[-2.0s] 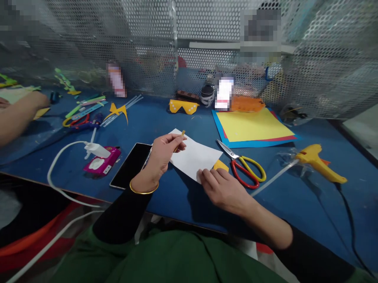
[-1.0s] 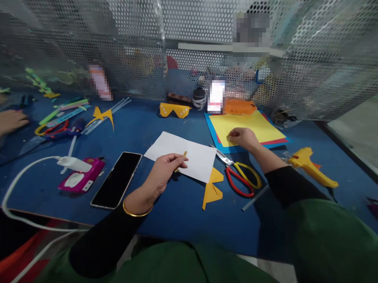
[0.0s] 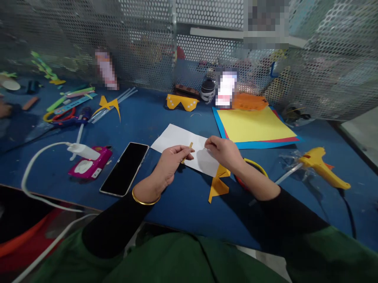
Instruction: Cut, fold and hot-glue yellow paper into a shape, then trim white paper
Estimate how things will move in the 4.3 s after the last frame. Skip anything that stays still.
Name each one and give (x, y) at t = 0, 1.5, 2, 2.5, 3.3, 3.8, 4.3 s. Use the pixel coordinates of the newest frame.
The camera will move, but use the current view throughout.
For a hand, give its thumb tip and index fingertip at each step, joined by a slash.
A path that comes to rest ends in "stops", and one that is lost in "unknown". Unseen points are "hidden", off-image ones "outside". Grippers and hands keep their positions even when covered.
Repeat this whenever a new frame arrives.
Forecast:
scissors with red and yellow handles: (250, 165) (259, 166) (217, 152) (210, 137) (211, 142) (211, 142) (213, 139)
small yellow paper strip: (190, 147) (190, 144) (193, 148) (202, 157) (204, 160) stops
left hand: (193, 148)/(194, 151) (195, 146)/(194, 149) (193, 150)/(196, 150) (198, 160)/(203, 161) (203, 163)/(205, 165) stops
right hand: (208, 145)/(207, 148) (252, 173)/(247, 159) (213, 167)/(216, 154) (205, 155)/(210, 141) (205, 160)/(208, 147) (205, 161)/(208, 149) (207, 158)/(209, 148)

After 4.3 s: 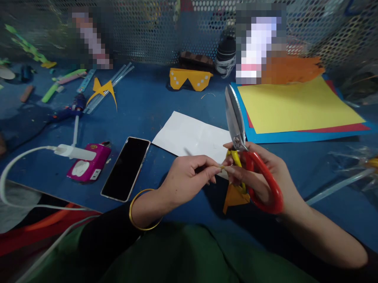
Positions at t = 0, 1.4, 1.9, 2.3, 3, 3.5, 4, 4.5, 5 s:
scissors with red and yellow handles: (246, 156) (241, 180) (239, 180) (239, 182) (239, 182) (240, 183) (244, 182) (249, 181) (244, 182)
small yellow paper strip: (221, 167) (200, 145) (201, 147) (202, 148) (202, 149) (201, 150) (201, 145) (200, 143) (202, 146)
left hand: (218, 167)/(221, 174) (199, 146)/(201, 151) (200, 148)/(200, 155) (200, 149)/(201, 155) (200, 151)/(202, 155) (202, 150)/(202, 155) (203, 143)/(201, 148) (201, 141)/(195, 146) (203, 144)/(196, 148)
right hand: (225, 169)/(227, 150) (229, 190)/(234, 185) (227, 185)/(232, 189) (227, 184)/(231, 188) (227, 184)/(228, 187) (229, 186)/(227, 185) unknown

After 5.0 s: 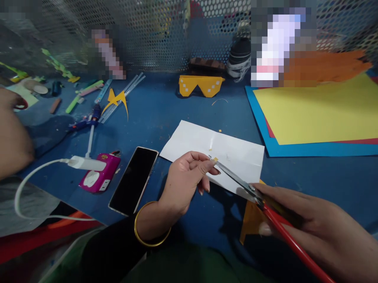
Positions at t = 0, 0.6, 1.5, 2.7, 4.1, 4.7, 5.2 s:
left hand: (216, 159)/(208, 162) (215, 161)/(215, 165) (213, 163)/(214, 168) (214, 164)/(214, 168) (214, 157)/(207, 162) (213, 157)/(215, 166) (212, 159)/(214, 167)
right hand: (254, 219)/(241, 201) (257, 216)/(244, 198) (252, 212)/(241, 200) (252, 215)/(243, 206) (259, 224)/(243, 205) (260, 219)/(242, 195) (257, 224)/(243, 199)

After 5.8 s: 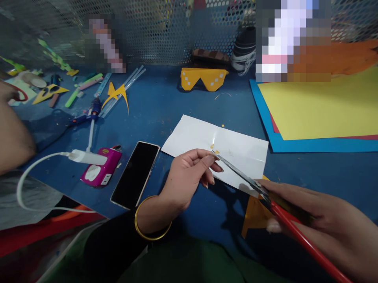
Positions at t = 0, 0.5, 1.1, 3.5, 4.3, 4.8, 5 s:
scissors with red and yellow handles: (278, 205) (273, 203) (269, 203) hidden (277, 204) stops
left hand: (215, 155)/(217, 163) (216, 156)/(216, 163) (215, 157)/(216, 165) (216, 151)/(211, 157) (215, 150)/(215, 159) (214, 155)/(211, 154) (214, 155)/(210, 153)
right hand: (262, 220)/(250, 203) (258, 214)/(243, 193) (254, 211)/(251, 209) unknown

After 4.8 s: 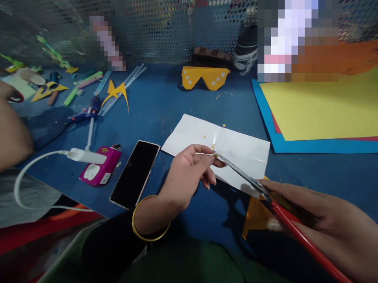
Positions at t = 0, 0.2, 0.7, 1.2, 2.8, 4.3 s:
scissors with red and yellow handles: (279, 205) (280, 206) (279, 205) (270, 204) hidden (296, 198)
small yellow paper strip: (213, 154) (213, 154) (215, 156) (213, 159) (245, 191) (228, 166)
left hand: (215, 155)/(212, 154) (215, 154)/(211, 153) (214, 154)/(210, 150) (213, 158)/(212, 154) (245, 190)/(244, 177) (228, 167)/(229, 173)
right hand: (263, 219)/(248, 198) (262, 219)/(249, 198) (265, 223)/(250, 199) (256, 211)/(244, 202) unknown

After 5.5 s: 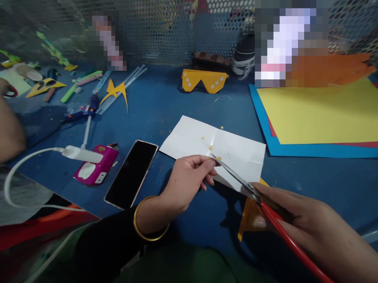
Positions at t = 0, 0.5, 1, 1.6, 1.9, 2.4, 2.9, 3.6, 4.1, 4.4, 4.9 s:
scissors with red and yellow handles: (266, 205) (266, 205) (286, 188) (274, 191) (275, 191) (281, 202) (273, 202) (265, 203) stops
small yellow paper strip: (217, 160) (217, 163) (234, 177) (246, 197) (239, 197) (232, 173) (216, 157) (216, 160) stops
left hand: (215, 161)/(217, 171) (217, 162)/(217, 170) (237, 176)/(233, 177) (250, 199)/(244, 187) (242, 185)/(243, 199) (232, 174)/(231, 178) (214, 158)/(216, 163) (215, 159)/(216, 167) stops
right hand: (250, 212)/(248, 211) (251, 213)/(247, 213) (258, 195)/(256, 176) (246, 201)/(247, 177) (251, 197)/(249, 177) (255, 213)/(253, 179) unknown

